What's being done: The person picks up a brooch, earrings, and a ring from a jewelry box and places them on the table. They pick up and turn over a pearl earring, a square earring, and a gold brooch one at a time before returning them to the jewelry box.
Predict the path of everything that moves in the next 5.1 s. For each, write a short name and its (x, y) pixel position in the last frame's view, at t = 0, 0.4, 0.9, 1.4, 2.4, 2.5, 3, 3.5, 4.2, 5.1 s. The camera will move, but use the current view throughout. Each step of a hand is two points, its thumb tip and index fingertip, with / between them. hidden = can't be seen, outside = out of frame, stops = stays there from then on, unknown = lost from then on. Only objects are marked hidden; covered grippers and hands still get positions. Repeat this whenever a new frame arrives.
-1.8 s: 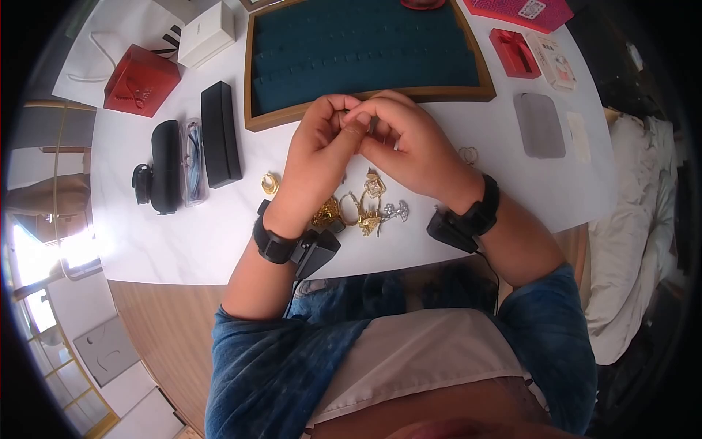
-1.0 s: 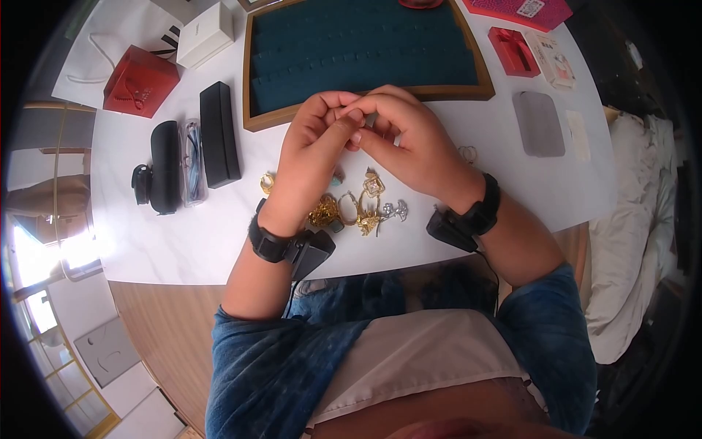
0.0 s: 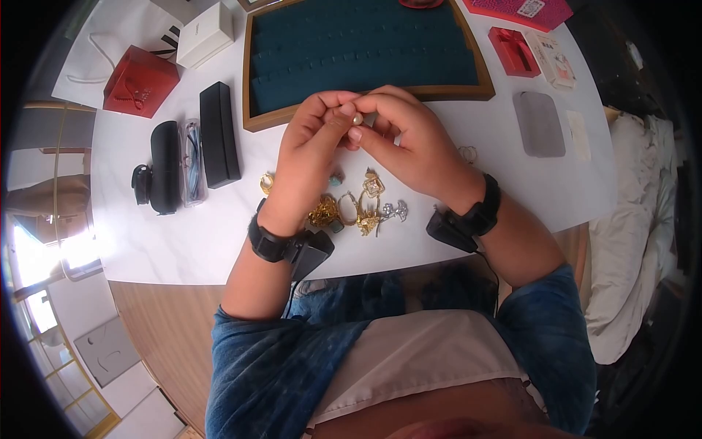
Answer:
right hand: (356, 136)/(351, 113) (357, 134)/(351, 112) (357, 138)/(352, 114) (359, 133)/(351, 112) (366, 121)/(349, 114) (366, 121)/(349, 113) (366, 121)/(349, 114) (364, 124)/(349, 114) stops

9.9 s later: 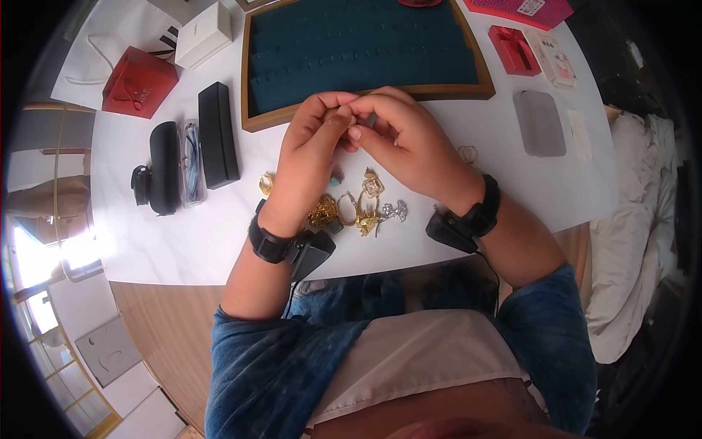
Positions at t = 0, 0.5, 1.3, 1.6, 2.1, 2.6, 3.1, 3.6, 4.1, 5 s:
pearl earring: (353, 119) hidden hidden hidden (305, 101) hidden hidden hidden hidden hidden
square gold earring: (372, 183) (372, 183) (372, 183) (372, 183) (370, 187) (353, 153) (368, 125) (366, 113) (366, 111) (371, 118)
left hand: (342, 109)/(356, 100) (356, 109)/(359, 99) (330, 97)/(341, 94) (289, 80)/(309, 95) (289, 84)/(309, 91) (312, 91)/(332, 90) (351, 111)/(368, 126) (353, 114)/(370, 118) (348, 109)/(361, 125) (362, 119)/(373, 123)
right hand: (357, 135)/(350, 113) (360, 133)/(350, 114) (360, 128)/(352, 108) (360, 147)/(358, 140) (370, 176)/(368, 169) (359, 150)/(358, 143) (373, 112)/(364, 102) (374, 105)/(366, 98) (371, 102)/(366, 100) (374, 109)/(371, 99)

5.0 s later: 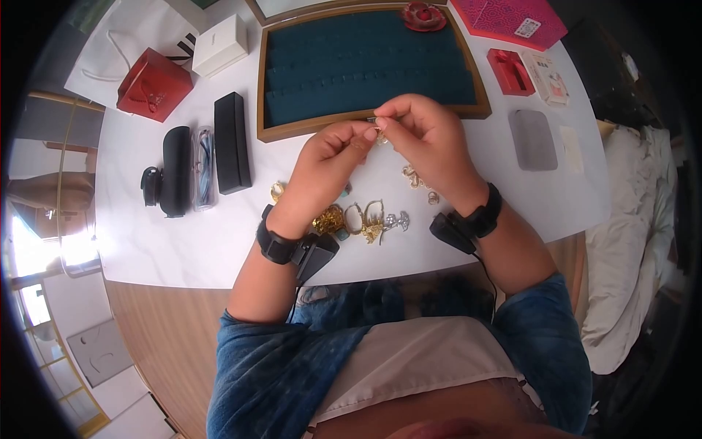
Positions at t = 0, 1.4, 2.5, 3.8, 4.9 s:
pearl earring: hidden (366, 129) (372, 130) (315, 101) (323, 103)
turquoise earring: (347, 189) (347, 189) (347, 189) (331, 196) hidden
left hand: (371, 135)/(380, 139) (374, 140)/(371, 123) (366, 142)/(376, 120) (318, 105)/(325, 87) (313, 106)/(326, 89)
right hand: (382, 126)/(380, 116) (390, 118)/(389, 110) (390, 113)/(387, 106) (346, 200)/(343, 185) (343, 199)/(331, 188)

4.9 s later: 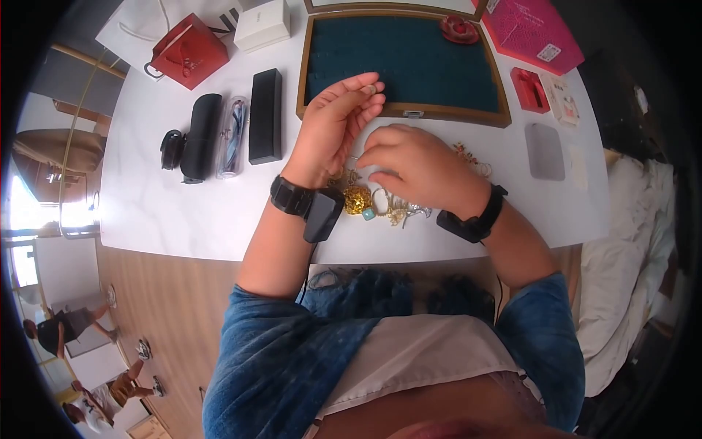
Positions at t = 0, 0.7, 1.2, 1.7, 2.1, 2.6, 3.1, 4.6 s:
pearl earring: (370, 89) (366, 96) (374, 104) (382, 113) (388, 121) (380, 104) (392, 105) (400, 101)
square gold earring: (349, 176) (386, 146) (414, 124) (408, 115) (414, 115) (432, 103) (422, 109) (420, 122)
left hand: (361, 89)/(373, 77) (361, 93)/(376, 83) (403, 123)/(411, 118) (402, 118)/(406, 117) (389, 114)/(412, 104) (384, 106)/(397, 89) (395, 113)/(398, 97) (395, 108)/(404, 97)
right hand: (377, 178)/(368, 167) (387, 171)/(382, 164) (418, 122)/(410, 107) (413, 117)/(407, 108) (422, 106)/(417, 96) (443, 91)/(434, 84) (429, 102)/(415, 96) (420, 109)/(409, 105)

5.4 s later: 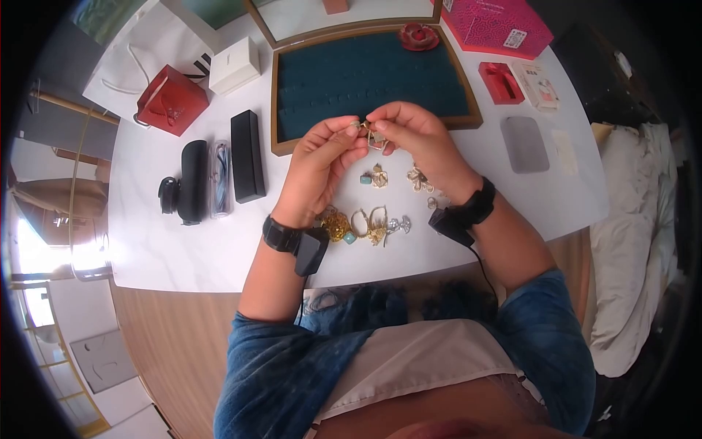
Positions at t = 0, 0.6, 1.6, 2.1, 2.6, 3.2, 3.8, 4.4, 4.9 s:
pearl earring: (358, 126) (358, 128) (360, 129) (393, 90) (365, 121) (357, 127) (356, 129) (359, 130) hidden
square gold earring: (375, 137) (370, 129) (372, 130) (398, 108) (375, 125) (368, 136) (367, 132) (368, 133) hidden
right hand: (379, 124)/(369, 120) (373, 137)/(371, 123) (376, 137)/(376, 126) (405, 96)/(394, 97) (379, 132)/(383, 120) (381, 126)/(379, 114) (372, 141)/(368, 129) (373, 141)/(369, 130) (375, 143)/(374, 133)

